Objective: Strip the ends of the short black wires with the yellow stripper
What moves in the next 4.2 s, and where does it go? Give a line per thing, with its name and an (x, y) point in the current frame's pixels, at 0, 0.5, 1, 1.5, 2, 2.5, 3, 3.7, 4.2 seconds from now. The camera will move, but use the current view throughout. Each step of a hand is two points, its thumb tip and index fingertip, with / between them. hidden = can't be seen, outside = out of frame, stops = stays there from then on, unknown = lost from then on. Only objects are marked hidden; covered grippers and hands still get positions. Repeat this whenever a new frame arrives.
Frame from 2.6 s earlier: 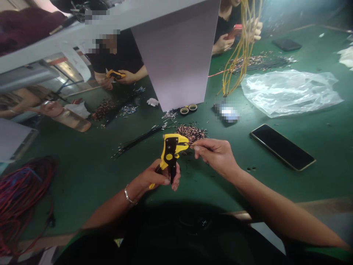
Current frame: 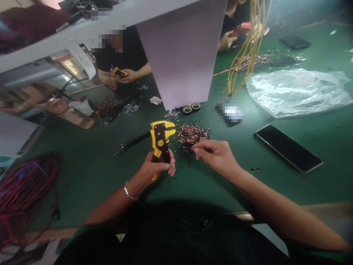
yellow and black wire stripper: (161, 143) (164, 143) (164, 144) (165, 143) (172, 151) (175, 154) (172, 152) (176, 156) (177, 158)
short black wire pieces: (192, 149) (183, 161) (183, 162) (191, 147) (199, 142) (194, 143) (190, 150) (188, 154) (186, 156)
left hand: (172, 166)/(172, 157) (178, 163)/(175, 156) (178, 163)/(175, 157) (175, 163)/(174, 155) (177, 178)/(184, 163) (178, 182)/(186, 168) (178, 179)/(184, 164) (181, 181)/(186, 170) (183, 180)/(185, 173)
right hand: (194, 149)/(191, 152) (187, 163)/(180, 168) (187, 163)/(181, 169) (194, 148)/(190, 152) (202, 143)/(200, 150) (198, 144)/(195, 149) (195, 151)/(191, 156) (190, 161)/(188, 166) (189, 164)/(185, 168)

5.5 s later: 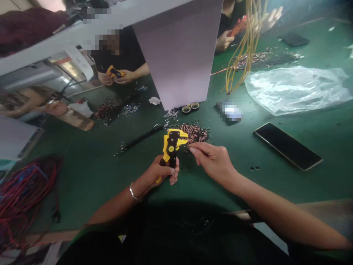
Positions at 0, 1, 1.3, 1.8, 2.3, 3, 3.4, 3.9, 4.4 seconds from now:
left hand: (176, 172)/(176, 166) (169, 182)/(178, 174) (169, 183)/(180, 174) (168, 182)/(180, 172) (170, 180)/(179, 172) (176, 179)/(177, 174) stops
right hand: (191, 147)/(186, 150) (191, 146)/(191, 148) stops

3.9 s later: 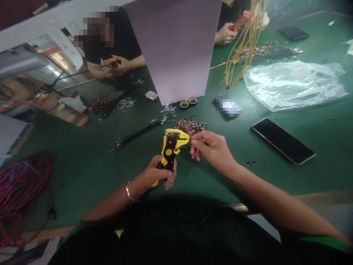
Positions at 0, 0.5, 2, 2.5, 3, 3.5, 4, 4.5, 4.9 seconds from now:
left hand: (176, 177)/(175, 172) (175, 174)/(175, 169) (178, 172)/(178, 163) (177, 173)/(178, 166) (175, 176)/(179, 166) (174, 177)/(180, 166) (173, 177)/(179, 169) (174, 177)/(178, 169) (177, 175)/(176, 170)

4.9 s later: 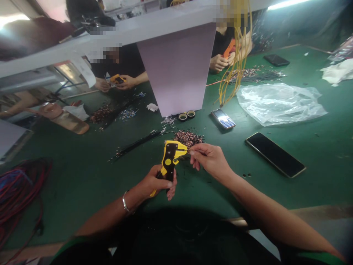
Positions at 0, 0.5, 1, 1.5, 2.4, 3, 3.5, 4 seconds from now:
yellow and black wire stripper: (168, 162) (166, 158) (159, 151) (162, 149) (165, 153) (164, 154) (170, 159) (173, 162)
short black wire pieces: (188, 150) (188, 150) (189, 152) (180, 165) (186, 159) (189, 151) (185, 156) (181, 161)
left hand: (175, 187)/(174, 181) (174, 184)/(170, 179) (168, 176)/(169, 167) (173, 169)/(169, 159) (173, 175)/(171, 167) (166, 182)/(176, 167) (172, 190)/(180, 171) (178, 190)/(181, 178)
right hand: (190, 152)/(189, 155) (189, 153)/(188, 154) (191, 153)/(189, 155) (183, 168)/(178, 171) (187, 161)/(183, 165) (193, 153)/(188, 155) (189, 160)/(184, 160) (184, 170)/(179, 166)

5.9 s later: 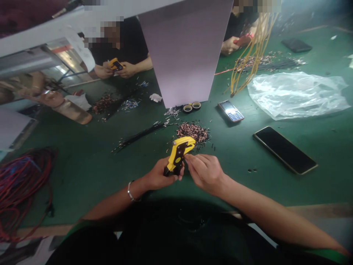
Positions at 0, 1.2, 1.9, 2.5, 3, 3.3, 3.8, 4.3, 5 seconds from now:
yellow and black wire stripper: (177, 158) (176, 155) (173, 152) (166, 143) (165, 140) (148, 139) (138, 145) (136, 146) (90, 155)
short black wire pieces: (184, 155) (184, 154) (184, 153) (191, 142) (187, 144) hidden hidden hidden hidden
left hand: (181, 179)/(182, 173) (183, 175)/(179, 169) (180, 169)/(175, 166) (171, 165)/(175, 154) (169, 158)/(173, 152) (155, 156)/(158, 148) (144, 158)/(149, 149) (140, 158)/(149, 148) (100, 176)/(105, 157)
right hand: (188, 164)/(181, 160) (188, 162)/(183, 161) (188, 156)/(183, 157) (193, 144)/(190, 144) (189, 146)/(189, 148) (176, 165)/(173, 167) (170, 185)/(166, 187) (174, 188)/(170, 188) (177, 186)/(172, 186)

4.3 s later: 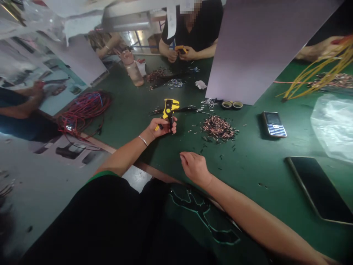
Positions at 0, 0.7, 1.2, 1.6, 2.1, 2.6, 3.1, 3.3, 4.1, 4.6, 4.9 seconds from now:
yellow and black wire stripper: (168, 113) (137, 102) (176, 129) (197, 137) (186, 121) (186, 123) (183, 127) (183, 128) (183, 132) stops
short black wire pieces: hidden hidden (211, 138) (215, 146) (217, 144) (209, 123) (207, 123) (207, 124) (205, 128) (205, 129) (207, 130)
left hand: (167, 123)/(176, 120) (137, 120)/(145, 110) (170, 151)/(186, 134) (182, 164)/(204, 141) (177, 143)/(191, 129) (167, 144)/(191, 135) (161, 148)/(190, 139) (163, 150)/(191, 141) (169, 151)/(192, 144) (176, 150)/(191, 145) (178, 150)/(188, 148)
right hand: (182, 157)/(178, 156) (185, 156)/(181, 154) (208, 139)/(211, 138) (213, 147)/(217, 147) (215, 145)/(216, 146) (215, 128)/(209, 129) (211, 128)/(205, 130) (211, 128)/(206, 129) (210, 133)/(201, 131) stops

